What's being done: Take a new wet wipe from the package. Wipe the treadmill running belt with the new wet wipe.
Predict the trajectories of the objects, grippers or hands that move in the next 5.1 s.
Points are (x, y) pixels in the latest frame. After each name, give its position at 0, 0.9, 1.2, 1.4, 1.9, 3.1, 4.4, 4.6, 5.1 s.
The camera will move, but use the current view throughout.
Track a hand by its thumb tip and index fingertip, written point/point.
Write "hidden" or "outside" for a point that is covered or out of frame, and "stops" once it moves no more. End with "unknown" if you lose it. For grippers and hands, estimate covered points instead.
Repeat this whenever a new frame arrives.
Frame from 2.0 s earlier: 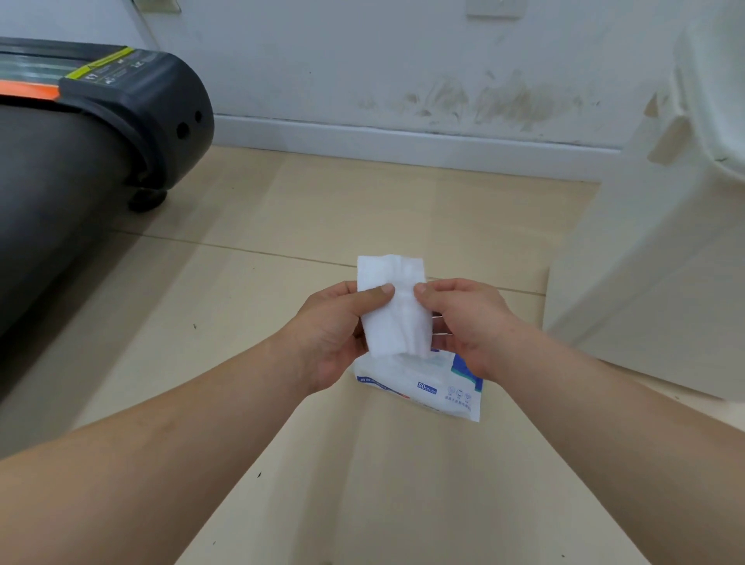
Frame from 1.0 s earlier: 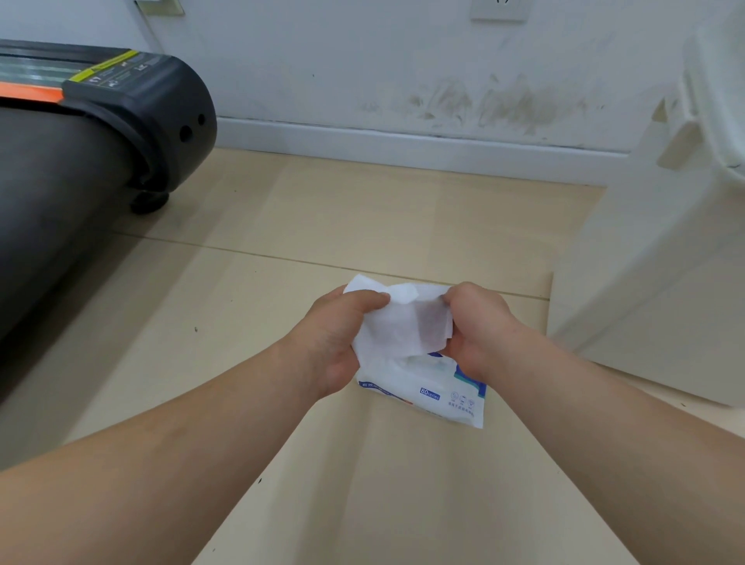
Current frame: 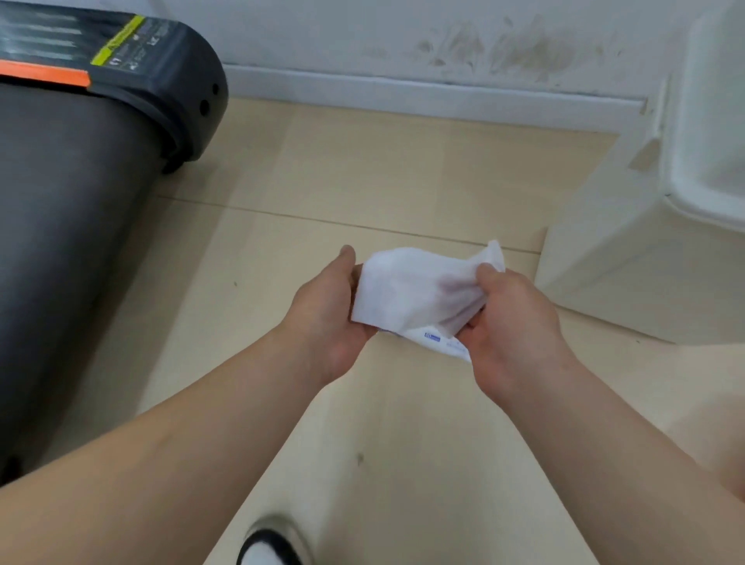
white wet wipe: (384, 291) hidden hidden hidden hidden hidden hidden hidden outside
white wet wipe: (438, 290) hidden hidden hidden hidden hidden hidden hidden outside

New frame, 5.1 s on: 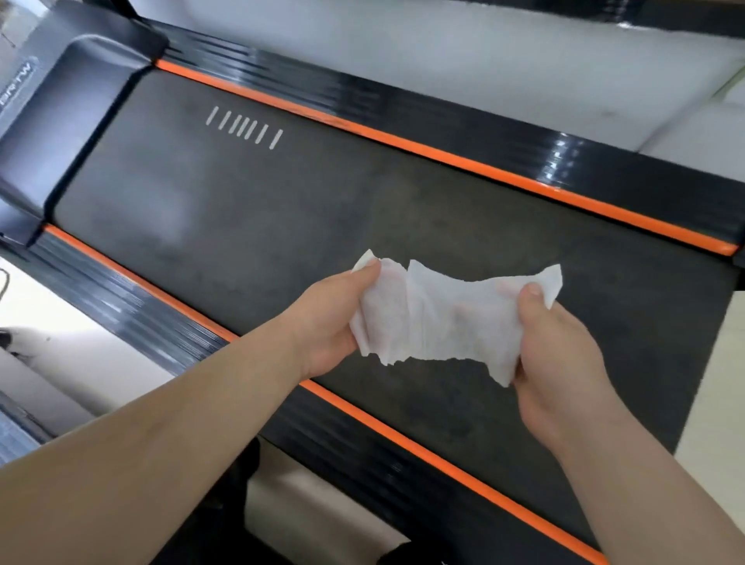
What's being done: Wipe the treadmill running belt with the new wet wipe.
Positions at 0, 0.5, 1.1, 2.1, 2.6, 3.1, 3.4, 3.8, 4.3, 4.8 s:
white wet wipe: (385, 311) (272, 284) (243, 243) (210, 212) (149, 203) (31, 155) (64, 207) (82, 204) (85, 203) (114, 218)
white wet wipe: (473, 319) (315, 281) (278, 238) (216, 183) (162, 183) (63, 162) (95, 215) (98, 215) (127, 202) (146, 220)
left hand: (376, 263)/(397, 278) (256, 258)/(279, 264) (231, 224)/(255, 232) (207, 192)/(219, 198) (142, 184)/(150, 188) (35, 159)/(37, 174) (81, 229)/(86, 215) (88, 211)/(94, 209) (99, 212)/(99, 189) (116, 225)/(122, 201)
right hand: (525, 289)/(493, 291) (339, 263)/(325, 263) (295, 228)/(282, 222) (223, 173)/(213, 184) (160, 162)/(158, 167) (52, 176)/(61, 172) (83, 230)/(101, 217) (99, 214)/(101, 207) (116, 219)/(125, 197) (129, 229)/(147, 212)

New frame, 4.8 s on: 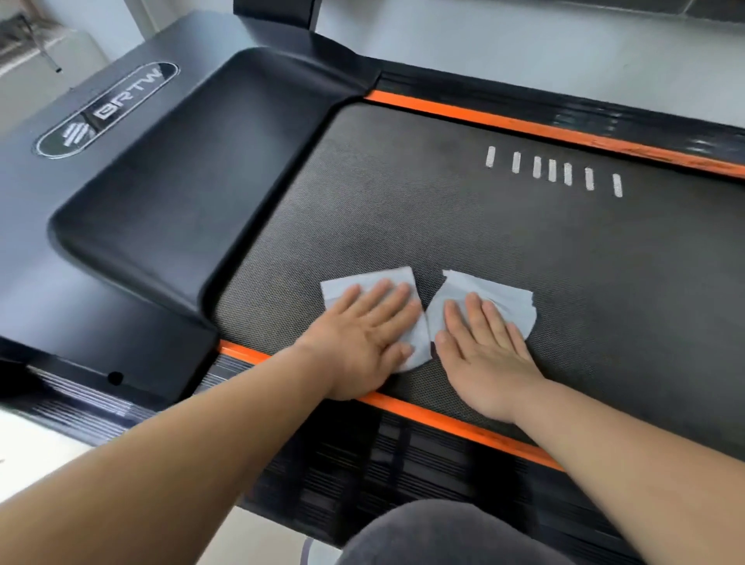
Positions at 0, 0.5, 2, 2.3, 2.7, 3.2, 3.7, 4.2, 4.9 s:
white wet wipe: (377, 315) (280, 293) (367, 315) (414, 332) (433, 356) (449, 358) (395, 306) (407, 329) (424, 328)
white wet wipe: (481, 311) (449, 327) (467, 337) (575, 347) (586, 366) (561, 363) (544, 336) (602, 356) (585, 359)
left hand: (392, 328)/(393, 281) (319, 309)/(301, 268) (399, 349)/(399, 301) (457, 370)/(448, 318) (472, 396)/(465, 340) (452, 346)/(443, 318) (442, 310)/(411, 263) (458, 346)/(438, 290) (467, 346)/(457, 294)
right hand: (442, 333)/(449, 299) (436, 354)/(422, 321) (458, 395)/(432, 355) (526, 376)/(519, 341) (550, 394)/(521, 371) (543, 362)/(532, 336) (512, 353)/(523, 310) (548, 372)/(554, 327) (558, 373)/(557, 326)

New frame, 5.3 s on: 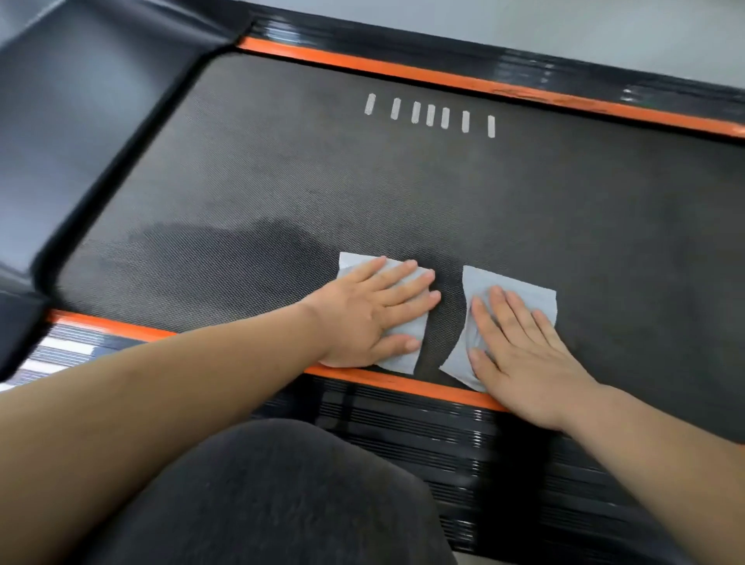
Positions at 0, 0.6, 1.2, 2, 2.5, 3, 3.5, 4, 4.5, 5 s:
white wet wipe: (387, 308) (308, 267) (331, 291) (331, 266) (208, 213) (169, 218) (201, 245) (238, 242) (301, 217) (272, 197)
white wet wipe: (501, 323) (478, 296) (444, 294) (423, 257) (311, 224) (265, 241) (289, 253) (378, 236) (446, 225) (365, 202)
left hand: (415, 336)/(433, 287) (347, 280)/(347, 237) (371, 309)/(374, 263) (349, 282)/(350, 239) (226, 213)/(209, 180) (205, 223)/(180, 188) (227, 262)/(213, 221) (259, 258)/(263, 222) (323, 218)/(322, 188) (293, 209)/(284, 168)
right hand: (476, 343)/(481, 294) (447, 308)/(465, 269) (402, 314)/(421, 266) (391, 262)/(401, 226) (285, 233)/(285, 196) (239, 257)/(233, 218) (259, 282)/(261, 246) (344, 250)/(350, 213) (407, 229)/(425, 198) (328, 209)/(341, 176)

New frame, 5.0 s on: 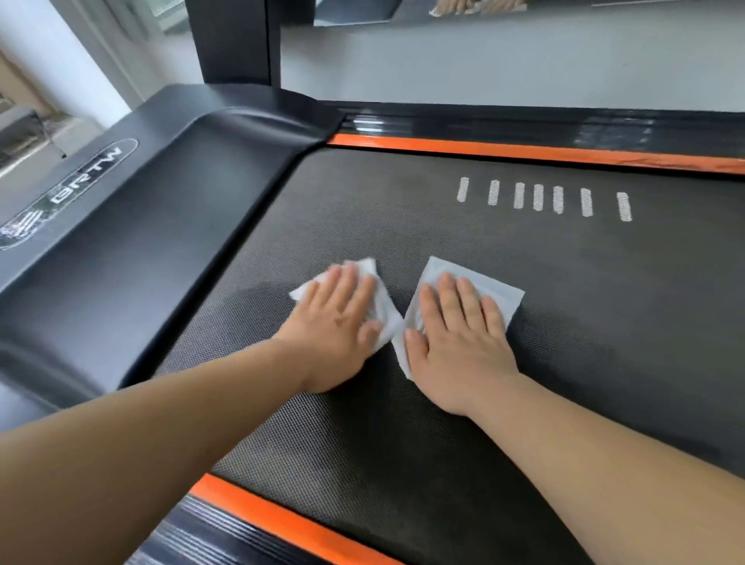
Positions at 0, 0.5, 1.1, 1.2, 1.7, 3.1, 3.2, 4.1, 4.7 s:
white wet wipe: (349, 304) (295, 289) (360, 300) (403, 316) (527, 349) (425, 283) (438, 287) (575, 345) outside
white wet wipe: (458, 312) (368, 316) (461, 303) (519, 310) (656, 399) (528, 316) (532, 312) outside outside
left hand: (372, 318)/(364, 270) (308, 292)/(298, 253) (397, 322)/(390, 272) (426, 336)/(428, 283) (557, 371)/(550, 308) (470, 301)/(448, 255) (473, 305)/(457, 258) (626, 384)/(601, 314) outside
right hand: (412, 322)/(428, 278) (335, 329)/(341, 282) (430, 316)/(442, 269) (478, 316)/(495, 271) (627, 417)/(618, 361) (495, 323)/(495, 273) (496, 317)/(503, 269) (735, 414)/(742, 354) outside

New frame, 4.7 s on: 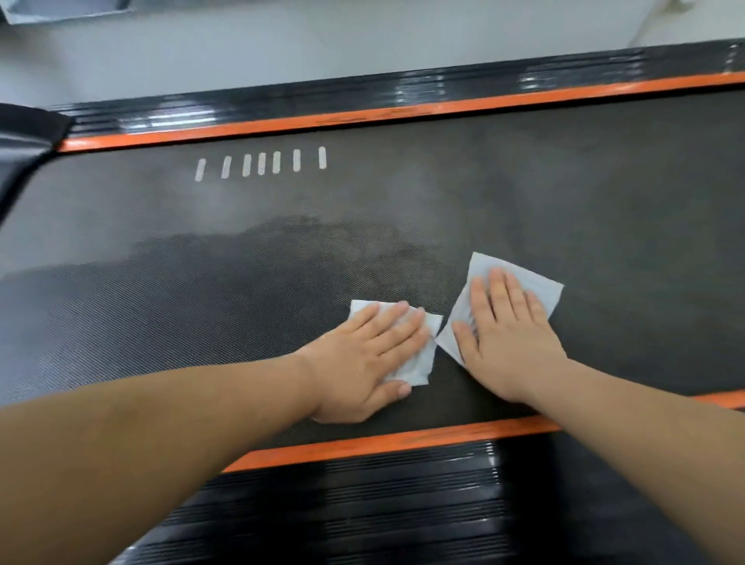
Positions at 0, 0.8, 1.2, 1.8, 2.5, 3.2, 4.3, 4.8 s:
white wet wipe: (395, 339) (280, 293) (242, 283) (69, 245) (44, 237) (109, 189) (138, 182) (179, 176)
white wet wipe: (501, 309) (359, 309) (325, 270) (197, 226) (128, 213) (167, 178) (224, 170) (233, 167)
left hand: (403, 379)/(416, 321) (308, 312)/(298, 265) (255, 295)/(253, 251) (96, 242)/(69, 219) (60, 231)/(34, 209) (108, 187)/(97, 162) (153, 182)/(137, 156) (188, 177)/(184, 152)
right hand: (458, 321)/(475, 277) (320, 340)/(334, 288) (279, 285)/(303, 245) (157, 245)/(172, 209) (97, 226)/(102, 195) (140, 186)/(145, 161) (203, 176)/(213, 151) (205, 175)/(214, 150)

